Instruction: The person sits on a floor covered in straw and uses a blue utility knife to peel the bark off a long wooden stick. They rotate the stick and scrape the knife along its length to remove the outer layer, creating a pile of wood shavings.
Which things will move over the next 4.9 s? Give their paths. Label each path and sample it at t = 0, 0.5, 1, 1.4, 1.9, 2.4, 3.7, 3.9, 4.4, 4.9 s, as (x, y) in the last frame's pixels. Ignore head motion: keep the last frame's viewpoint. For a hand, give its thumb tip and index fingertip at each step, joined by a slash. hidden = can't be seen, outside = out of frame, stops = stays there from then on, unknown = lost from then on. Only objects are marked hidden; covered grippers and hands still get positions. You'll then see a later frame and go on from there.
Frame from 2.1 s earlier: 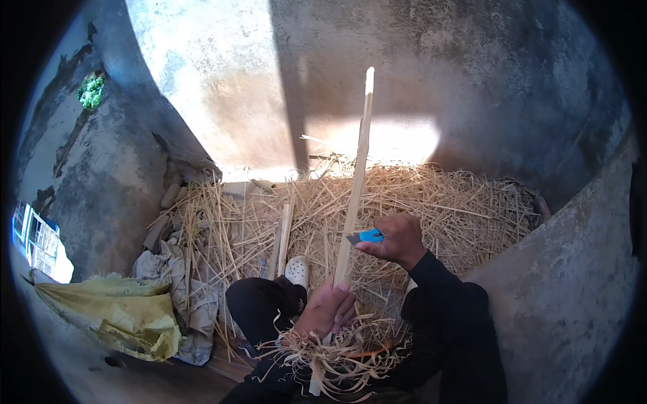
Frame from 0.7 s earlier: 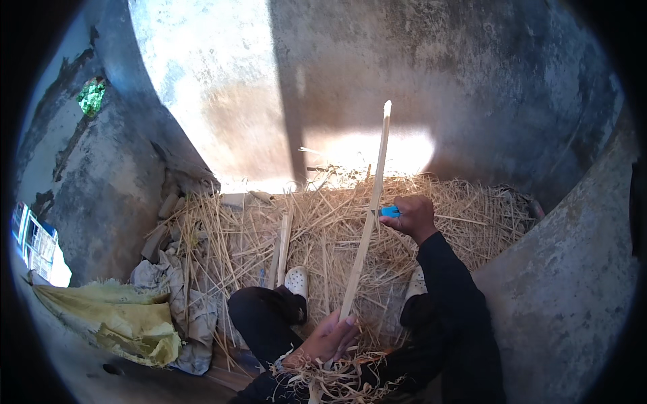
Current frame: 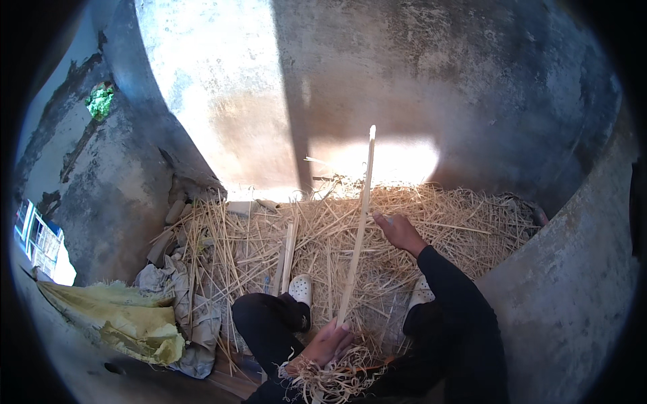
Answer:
long wooden stick: (356, 255) (329, 248) (345, 261) (343, 257) (344, 247) (351, 262) (337, 228) (345, 232) (361, 246) (366, 251)
blue utility knife: (388, 219) (355, 275) (363, 253) (359, 265) (362, 265) (376, 236) (363, 268) (365, 270) (386, 233) (398, 216)
left hand: (346, 321)/(348, 329) (334, 299)/(339, 305) (344, 310)/(351, 317) (333, 307)/(344, 312) (341, 308)/(350, 306) (348, 316)/(355, 319) (343, 303)/(348, 295) (346, 306)/(350, 298) (362, 324)/(366, 316) (364, 322)/(368, 320)
right hand: (376, 213)/(393, 235) (341, 283)/(367, 276) (349, 262)/(376, 257) (344, 275)/(371, 268) (345, 282)/(376, 266) (359, 254)/(388, 245) (352, 273)/(373, 272) (349, 286)/(376, 270) (369, 242)/(395, 235) (391, 204)/(401, 231)

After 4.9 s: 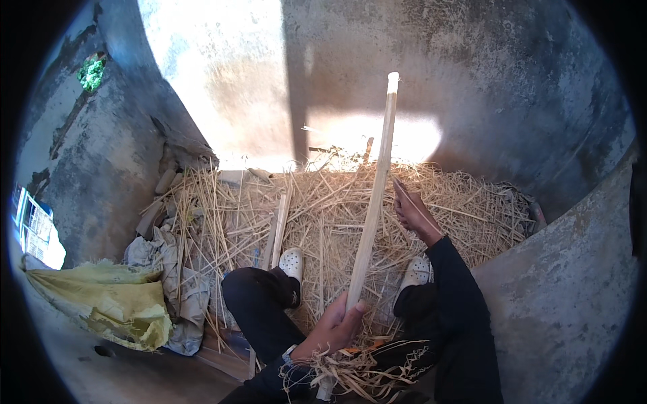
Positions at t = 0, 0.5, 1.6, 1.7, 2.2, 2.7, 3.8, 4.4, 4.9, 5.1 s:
long wooden stick: (370, 227) (341, 210) (384, 222) (384, 223) (357, 222) (354, 227) (352, 205) (351, 219) (364, 241) (370, 251)
blue utility knife: (403, 193) (380, 227) (413, 200) (412, 201) (365, 260) (371, 242) (370, 249) (362, 260) (392, 210) (404, 197)
left hand: (364, 304)/(367, 302) (346, 290)/(351, 289) (370, 304)/(374, 300) (368, 303)/(373, 301) (338, 278)/(346, 288) (348, 290)/(355, 292) (341, 277)/(346, 266) (340, 279)/(338, 262) (345, 297)/(345, 281) (346, 312)/(346, 297)
right hand: (398, 180)/(406, 210) (367, 233)/(387, 227) (419, 173)/(420, 212) (418, 174)/(418, 213) (351, 266)/(379, 256) (363, 237)/(391, 234) (370, 224)/(377, 260) (347, 269)/(380, 261) (374, 218)/(404, 218) (390, 196)/(414, 203)

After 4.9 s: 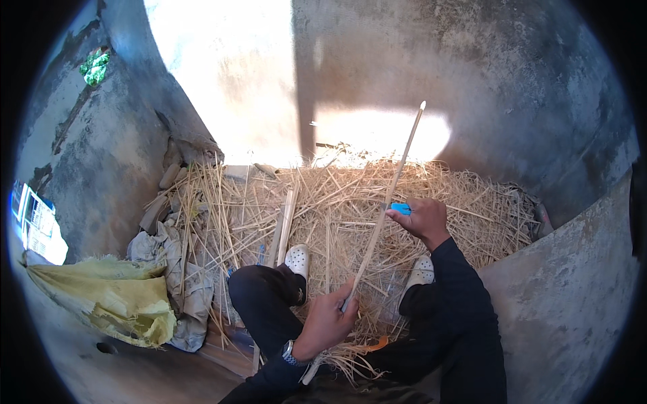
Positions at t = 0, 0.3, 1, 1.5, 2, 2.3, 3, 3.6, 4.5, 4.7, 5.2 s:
long wooden stick: (374, 240) (379, 250) (357, 226) (360, 232) (350, 224) (362, 234) (372, 243) (376, 223) (373, 203) (358, 199) (375, 220)
blue utility knife: (401, 209) (413, 197) (371, 250) (368, 248) (361, 259) (381, 228) (413, 195) (397, 221) (405, 216) (374, 248) (397, 210)
left hand: (355, 297)/(354, 280) (354, 312)/(354, 296) (346, 279)/(352, 266) (349, 290)/(352, 273) (340, 281)/(341, 266) (344, 292)/(344, 273) (350, 301)/(355, 286) (354, 283)/(363, 271) (362, 293)/(359, 298) (352, 284)/(352, 294) (355, 299)/(358, 308)
right hand: (384, 217)/(413, 218) (399, 195)/(422, 203) (358, 256)/(387, 255) (354, 255)/(384, 250) (346, 271)/(379, 261) (364, 240)/(393, 235) (404, 186)/(421, 215) (381, 219)/(390, 234) (392, 221)/(402, 224) (360, 259)/(391, 248) (380, 215)/(408, 217)

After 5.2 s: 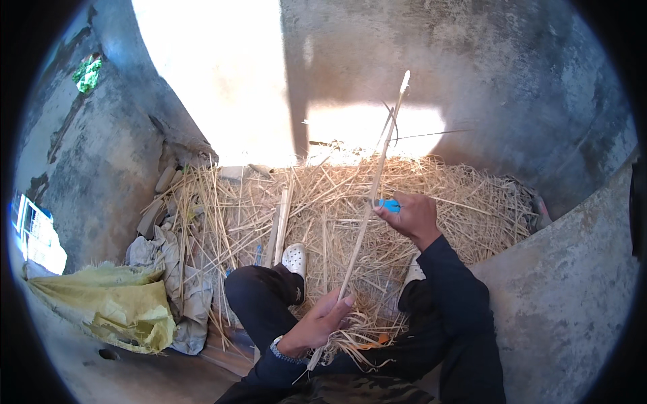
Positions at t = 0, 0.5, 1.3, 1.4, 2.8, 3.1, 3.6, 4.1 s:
long wooden stick: (367, 217) (374, 232) (360, 209) (364, 212) (340, 210) (350, 218) (364, 230) (370, 238)
blue utility knife: (390, 206) (411, 189) (368, 244) (365, 251) (360, 260) (370, 237) (390, 207) (408, 191)
left hand: (350, 298)/(354, 307) (343, 310)/(343, 322) (336, 283)/(339, 297) (336, 287)/(341, 301) (338, 291)/(342, 291) (345, 296)/(346, 298) (350, 316)/(351, 318) (343, 317)/(347, 323)
right hand: (373, 212)/(402, 213) (412, 164)/(422, 196) (350, 261)/(383, 248) (347, 268)/(381, 252) (344, 277)/(375, 261) (352, 252)/(383, 244) (371, 221)/(399, 219) (412, 165)/(416, 200)

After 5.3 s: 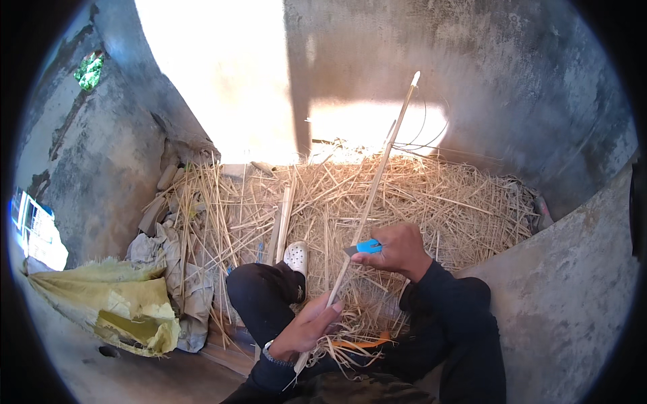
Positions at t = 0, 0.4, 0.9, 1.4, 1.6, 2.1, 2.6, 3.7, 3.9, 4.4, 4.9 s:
long wooden stick: (364, 219) (372, 232) (368, 218) (369, 205) (370, 220) (372, 232) (376, 227) (374, 218) (364, 237) (357, 238) (366, 245)
blue utility knife: (369, 246) (407, 190) (400, 221) (370, 251) (388, 217) (393, 215) (420, 189) (396, 233) (380, 239) (376, 240) (397, 207)
left hand: (344, 304)/(343, 314) (347, 324)/(344, 332) (324, 297)/(326, 309) (333, 289)/(336, 306) (345, 297)/(342, 313) (348, 316)/(347, 324) (334, 313)/(336, 323) (362, 288)/(371, 283) (356, 275)/(366, 279) (352, 289)/(354, 294) (365, 306)/(363, 310)
right hand: (355, 257)/(387, 248) (392, 191)/(416, 200) (381, 218)/(401, 237) (354, 260)/(385, 250) (368, 228)/(396, 228) (376, 215)/(402, 222) (402, 186)/(421, 206) (370, 233)/(376, 248) (361, 245)/(374, 249) (359, 248)/(387, 240) (380, 209)/(399, 213)

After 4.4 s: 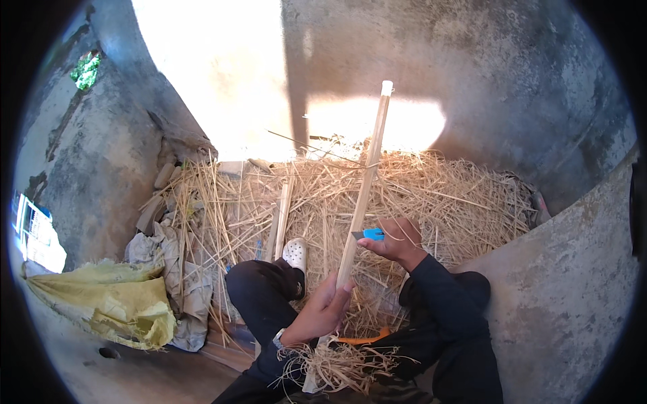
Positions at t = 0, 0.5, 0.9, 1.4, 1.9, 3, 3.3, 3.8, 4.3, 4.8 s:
long wooden stick: (355, 232) (364, 239) (374, 237) (346, 225) (360, 229) (365, 222) (368, 216) (354, 212) (358, 227) (353, 232)
blue utility knife: (374, 234) (394, 202) (401, 196) (379, 242) (385, 228) (391, 227) (393, 226) (381, 237) (363, 263) (378, 225)
left hand: (351, 284)/(353, 289) (364, 300)/(362, 305) (371, 296)/(369, 302) (336, 268)/(346, 277) (339, 280)/(346, 290) (360, 280)/(363, 285) (369, 293)/(372, 286) (348, 294)/(352, 297) (343, 296)/(340, 298) (339, 304)/(338, 306)
right hand: (357, 243)/(384, 234) (377, 204)/(396, 208) (392, 184)/(400, 212) (367, 247)/(383, 244) (369, 237)/(389, 237) (380, 216)/(375, 236) (369, 225)/(372, 231) (364, 246)/(383, 243) (350, 267)/(378, 259) (361, 238)/(388, 234)

